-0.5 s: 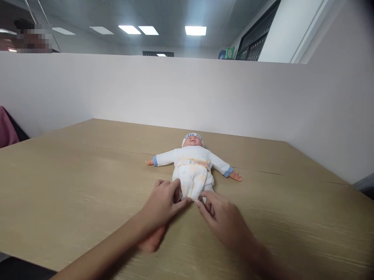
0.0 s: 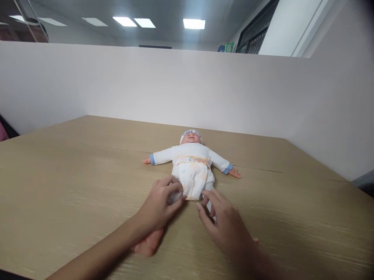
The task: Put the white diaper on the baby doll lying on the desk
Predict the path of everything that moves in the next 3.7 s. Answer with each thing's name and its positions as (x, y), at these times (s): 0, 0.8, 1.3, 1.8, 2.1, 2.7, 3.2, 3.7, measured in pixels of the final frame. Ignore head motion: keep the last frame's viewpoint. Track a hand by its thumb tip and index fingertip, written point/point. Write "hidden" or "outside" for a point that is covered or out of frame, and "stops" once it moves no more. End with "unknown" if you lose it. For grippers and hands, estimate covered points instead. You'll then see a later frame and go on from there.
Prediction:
left hand: (184, 196)/(183, 199) (186, 191)/(183, 193) (184, 192)/(176, 191) (185, 191)/(178, 186) (187, 190)/(186, 187) (188, 188)/(187, 187) (184, 179)/(186, 189) (182, 179)/(178, 184)
right hand: (202, 205)/(199, 201) (199, 205)/(195, 195) (202, 195)/(206, 187) (202, 191)/(206, 194) (197, 192)/(199, 197) (194, 193)/(198, 198) (196, 191)/(194, 193) (200, 189)/(207, 197)

